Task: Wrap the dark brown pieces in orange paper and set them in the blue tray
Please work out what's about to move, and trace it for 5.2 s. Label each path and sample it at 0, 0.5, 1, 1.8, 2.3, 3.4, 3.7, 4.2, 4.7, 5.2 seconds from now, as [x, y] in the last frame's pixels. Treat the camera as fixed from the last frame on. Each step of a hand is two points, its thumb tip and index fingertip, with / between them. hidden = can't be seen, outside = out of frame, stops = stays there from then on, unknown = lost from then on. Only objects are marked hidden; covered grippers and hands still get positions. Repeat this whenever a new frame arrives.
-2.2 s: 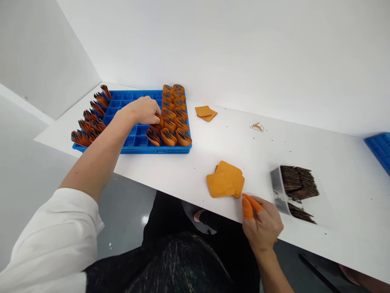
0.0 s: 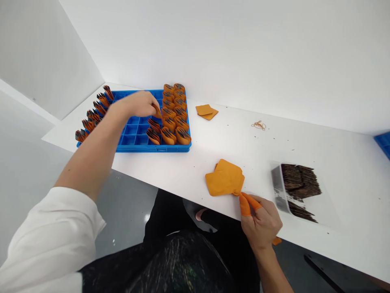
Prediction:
filled orange paper packet: [157, 112] [153, 123] [156, 124] [157, 123] [157, 123] hidden hidden hidden hidden hidden
orange paper wrapper: [218, 183] [218, 183] [218, 183] [218, 183] [218, 183] [218, 183] [218, 183] [219, 180] [216, 180] [215, 195]
dark brown square piece: hidden hidden hidden hidden hidden hidden [306, 212] [348, 210] [285, 221] [280, 215]
left hand: [154, 114]/[157, 116] [149, 124]/[152, 126] [151, 125]/[155, 122] [156, 117]/[152, 118] [153, 108]/[151, 99] [199, 182]/[201, 171] [201, 183]/[201, 173] [214, 183]/[207, 171] [216, 187]/[207, 183] [218, 204]/[215, 196]
right hand: [241, 197]/[241, 194] [241, 197]/[241, 194] [241, 196]/[241, 194] [241, 196]/[243, 193] [241, 196]/[242, 194] [313, 213]/[308, 206] [303, 212]/[297, 209] [348, 215]/[337, 218] [298, 232]/[278, 232] [288, 221]/[269, 223]

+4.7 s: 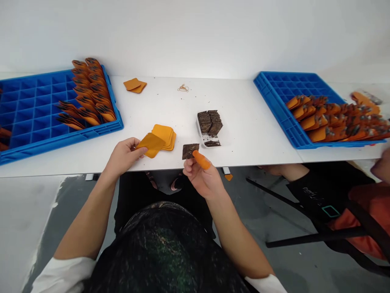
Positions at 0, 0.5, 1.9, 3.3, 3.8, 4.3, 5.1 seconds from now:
orange paper wrapper: [151, 145] [147, 156] [140, 161] [168, 140] [167, 144] [163, 144] [148, 166]
dark brown square piece: [190, 151] [184, 147] [180, 151] [190, 134] [188, 138] [187, 138] [168, 151]
left hand: [148, 149]/[144, 150] [146, 160]/[147, 157] [144, 164]/[138, 171] outside unknown
right hand: [194, 152]/[191, 161] [187, 148]/[181, 156] [182, 152]/[176, 156] [191, 136]/[187, 142] [190, 140]/[187, 146] [189, 139]/[184, 146] [172, 150]/[165, 158]

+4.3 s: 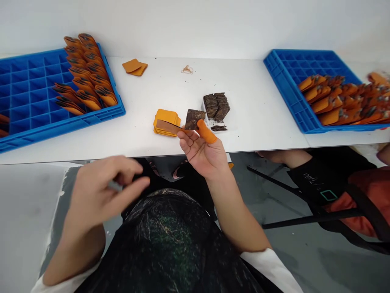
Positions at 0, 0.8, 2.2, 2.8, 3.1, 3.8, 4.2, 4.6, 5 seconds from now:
orange paper wrapper: [169, 128] [153, 151] [148, 148] [151, 148] [153, 151] [147, 151] [152, 148] [146, 156] [74, 122]
dark brown square piece: [195, 120] [176, 134] [155, 149] [157, 156] [157, 150] [151, 145] [152, 147] [146, 154] hidden
right hand: [197, 120]/[191, 129] [180, 133]/[172, 142] [165, 153]/[155, 149] [165, 161]/[158, 158] [165, 152]/[158, 152] [161, 150]/[158, 143] [166, 147]/[161, 149] [163, 154]/[158, 154] [164, 141]/[160, 135]

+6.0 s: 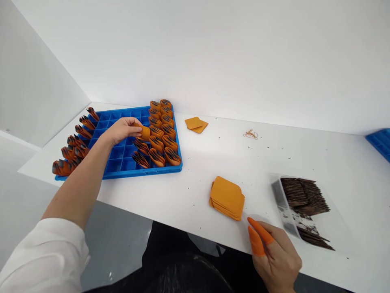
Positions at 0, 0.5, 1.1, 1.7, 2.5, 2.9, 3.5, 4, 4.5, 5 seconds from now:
left hand: [145, 131]/[141, 128] [142, 130]/[138, 125] [141, 134]/[140, 129] [139, 137]/[145, 135] [199, 217]/[194, 212] [224, 195]/[207, 174] [220, 194]/[211, 181] [224, 201]/[212, 196] [223, 203]/[212, 200] [217, 198]/[211, 197]
right hand: [251, 228]/[247, 222] [250, 227]/[246, 223] [249, 227]/[244, 223] [248, 225]/[244, 222] [251, 236]/[244, 232] [339, 255]/[323, 238] [329, 239]/[312, 232] [333, 243]/[313, 235] [347, 249]/[313, 227] [329, 239]/[314, 230]

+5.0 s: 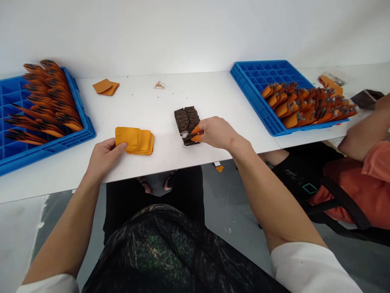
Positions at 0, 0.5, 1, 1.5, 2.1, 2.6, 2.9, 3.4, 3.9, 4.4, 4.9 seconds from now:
orange paper wrapper: [128, 138] [121, 137] [124, 141] [132, 159] [123, 171] [122, 170] [113, 178] [110, 180] [111, 176] [119, 174] [116, 175]
dark brown square piece: [191, 138] [191, 137] [193, 131] [164, 165] [153, 159] [133, 177] [138, 160] [136, 158] [117, 179] [125, 173] [121, 172]
left hand: [127, 145]/[126, 147] [123, 144]/[124, 145] [122, 146]/[125, 146] [135, 164]/[134, 158] [127, 172]/[123, 180] [128, 170]/[116, 182] [125, 177]/[125, 181] [120, 180]/[113, 188] [120, 175]/[110, 186] [122, 175]/[120, 177] [115, 178]/[114, 178]
right hand: [196, 138]/[192, 138] [199, 135]/[196, 138] [201, 134]/[196, 135] [168, 166]/[166, 164] [157, 162]/[151, 163] [138, 179]/[137, 176] [138, 166]/[145, 163] [137, 163]/[143, 161] [131, 178]/[118, 177] [138, 172]/[132, 174] [132, 171]/[128, 171]

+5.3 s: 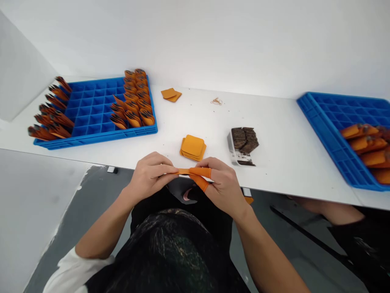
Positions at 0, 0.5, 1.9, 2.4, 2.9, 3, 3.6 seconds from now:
orange paper wrapper: [183, 171] [87, 80] [117, 98] hidden hidden hidden hidden
left hand: [175, 171]/[176, 170] [71, 77]/[78, 79] [120, 97]/[118, 102] [114, 93]/[114, 91] [170, 150]/[168, 142] stops
right hand: [191, 170]/[185, 170] [199, 156]/[197, 150] [201, 155]/[200, 151] [201, 156]/[199, 152] [228, 160]/[222, 159] [251, 155]/[245, 152] [252, 154]/[246, 159]

